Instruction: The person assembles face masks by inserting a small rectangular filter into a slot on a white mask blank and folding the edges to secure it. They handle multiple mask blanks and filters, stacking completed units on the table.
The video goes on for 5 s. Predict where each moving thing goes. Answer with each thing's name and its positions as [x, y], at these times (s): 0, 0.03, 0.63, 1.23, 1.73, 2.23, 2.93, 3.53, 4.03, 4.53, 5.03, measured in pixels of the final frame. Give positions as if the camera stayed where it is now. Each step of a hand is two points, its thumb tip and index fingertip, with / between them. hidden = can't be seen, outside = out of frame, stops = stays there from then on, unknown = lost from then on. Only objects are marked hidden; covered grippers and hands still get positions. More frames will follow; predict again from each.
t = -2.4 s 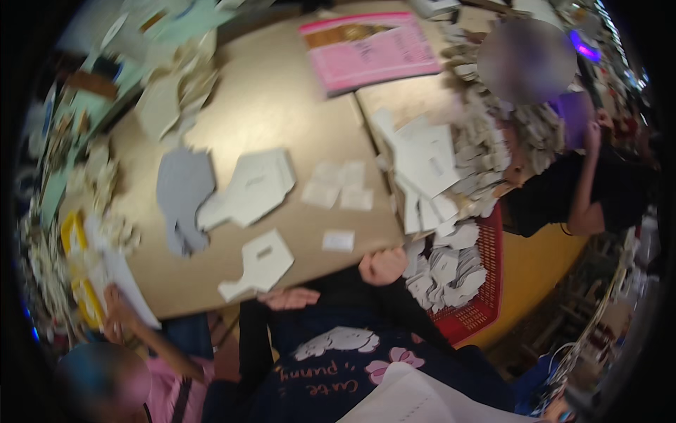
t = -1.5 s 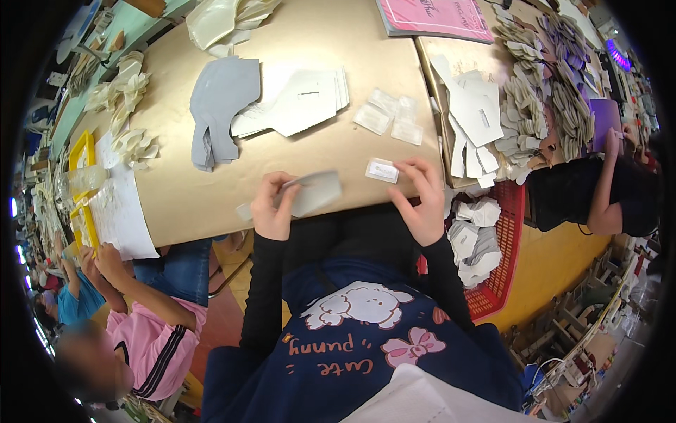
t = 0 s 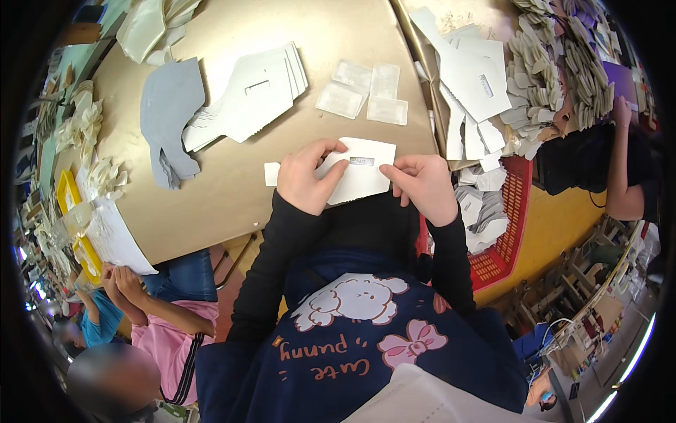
left hand: [343, 163]/[339, 151] [343, 164]/[339, 151] [342, 161]/[337, 148] [340, 156]/[330, 129] [339, 158]/[320, 145] [338, 158]/[315, 151] [340, 157]/[317, 151] [341, 157]/[322, 146] [346, 155]/[320, 148] [346, 154]/[321, 147] [345, 155]/[326, 145]
right hand: [384, 169]/[385, 176] [384, 169]/[385, 176] [383, 171]/[388, 171] [382, 157]/[383, 165] [381, 156]/[388, 166] [380, 156]/[389, 166] [380, 154]/[388, 165] [379, 153]/[388, 164] [380, 153]/[388, 164] [379, 155]/[389, 163] [381, 155]/[383, 143]

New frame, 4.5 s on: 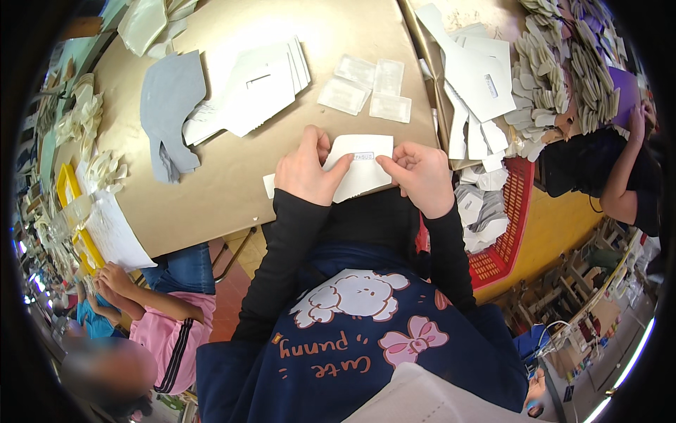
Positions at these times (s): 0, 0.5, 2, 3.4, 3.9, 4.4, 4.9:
white slotted blank: [357, 168] [357, 167] [357, 162] [341, 161] [353, 183] [356, 180] [490, 103]
small rectangular label: [363, 155] [364, 155] [363, 154] hidden hidden hidden [500, 106]
left hand: [348, 157]/[322, 149] [346, 159]/[328, 147] [343, 157]/[331, 142] [335, 147]/[316, 128] [337, 173]/[323, 150] [333, 164]/[332, 152] [246, 103]/[236, 86]
right hand: [380, 159]/[390, 167] [383, 160]/[385, 147] [373, 190]/[353, 161] [349, 145]/[355, 142] [369, 173]/[368, 160] [376, 170]/[374, 155] [526, 142]/[546, 132]

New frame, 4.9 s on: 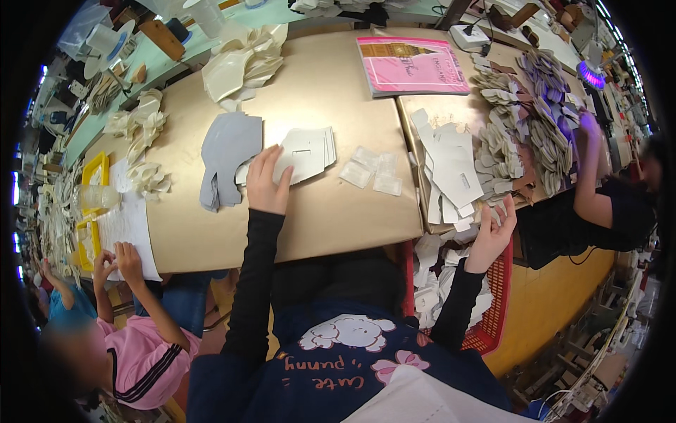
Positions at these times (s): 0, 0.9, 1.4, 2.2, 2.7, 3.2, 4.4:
white slotted blank: [298, 154] [316, 212] [308, 208] stops
small rectangular label: [365, 159] [365, 159] [365, 159] [364, 212] [320, 212] [316, 212] [343, 218]
small rectangular label: [388, 184] [387, 185] [389, 189] [407, 201] [381, 166] [389, 163] [389, 163]
small rectangular label: [384, 164] [384, 164] [384, 164] [389, 208] hidden hidden [376, 152]
left hand: [286, 168]/[282, 153] [295, 206]/[298, 197] [371, 201]/[381, 178] [371, 219]/[373, 205] [313, 200]/[329, 197] [309, 204]/[323, 192] [329, 212]/[334, 209]
right hand: [489, 206]/[505, 196] [392, 200]/[404, 181] [397, 201]/[400, 196] [419, 197]/[408, 202] [371, 166]/[377, 143] [354, 167]/[359, 154] [357, 220]/[362, 224]

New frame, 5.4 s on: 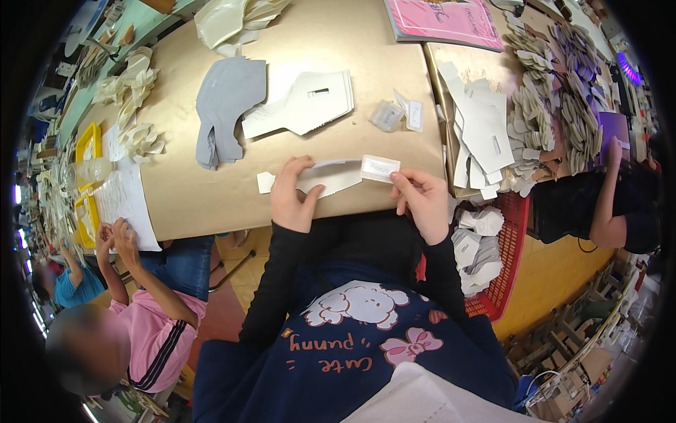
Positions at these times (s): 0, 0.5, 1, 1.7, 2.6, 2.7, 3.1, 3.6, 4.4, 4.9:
white slotted blank: [330, 177] [307, 229] [368, 212] [383, 195] [379, 180] stops
small rectangular label: [380, 169] [366, 170] [366, 170] [364, 173] [360, 208] [361, 209] [361, 199] [376, 186] [358, 201] [358, 182]
left hand: [319, 186]/[305, 162] [279, 213]/[285, 215] [342, 197]/[348, 187] [351, 167]/[347, 158] [333, 202]/[325, 186] [334, 201]/[324, 181] [353, 205]/[333, 157] [352, 194]/[340, 164] [330, 187]/[336, 208] [347, 183]/[340, 189]
right hand: [394, 175]/[388, 179] [384, 176]/[391, 179] [389, 207]/[398, 214] [427, 180]/[427, 178] [370, 205]/[373, 208] [371, 206]/[374, 209] [367, 201]/[375, 202] [376, 181]/[380, 189] [365, 207]/[353, 205] [367, 176]/[374, 180]

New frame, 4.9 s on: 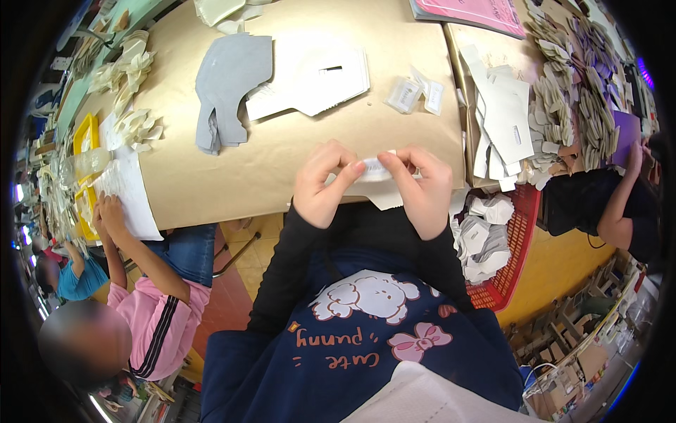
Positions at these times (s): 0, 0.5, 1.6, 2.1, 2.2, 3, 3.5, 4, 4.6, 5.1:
white slotted blank: [386, 190] [386, 190] [358, 179] [344, 149] stops
small rectangular label: [373, 168] [356, 141] stops
left hand: [362, 169]/[353, 175] [347, 153]/[342, 145] [345, 182]/[339, 158] [336, 155]/[331, 152] stops
right hand: [383, 162]/[391, 166] [356, 170]/[356, 142] [394, 170]/[403, 151] [381, 148]/[378, 134] [381, 148]/[378, 134] [379, 146]/[378, 134] [380, 148]/[377, 134] [379, 147]/[376, 135] [369, 150]/[359, 130] [369, 151]/[365, 131]

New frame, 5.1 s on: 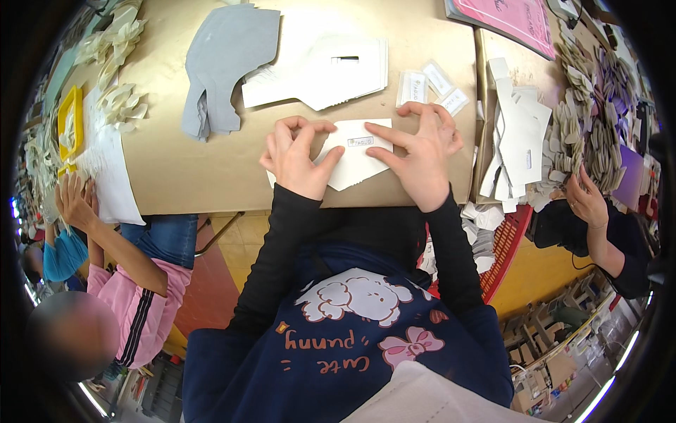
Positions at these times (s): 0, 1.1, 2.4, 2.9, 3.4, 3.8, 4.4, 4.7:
white slotted blank: [354, 153] [378, 192] [367, 177] stops
small rectangular label: [360, 141] [389, 188] [376, 170] stops
left hand: [339, 152]/[328, 125] [377, 197]/[364, 113] [349, 190]/[366, 174] [345, 192]/[366, 174] [343, 195]/[364, 175] [341, 197]/[365, 174] [338, 192]/[359, 171] [338, 187]/[359, 166]
right hand: [374, 151]/[372, 129] [396, 192]/[391, 180] [390, 200]/[386, 180] [388, 205]/[384, 178] [387, 210]/[377, 180] [386, 209]/[378, 181] [390, 198]/[382, 175] [387, 198]/[380, 180]

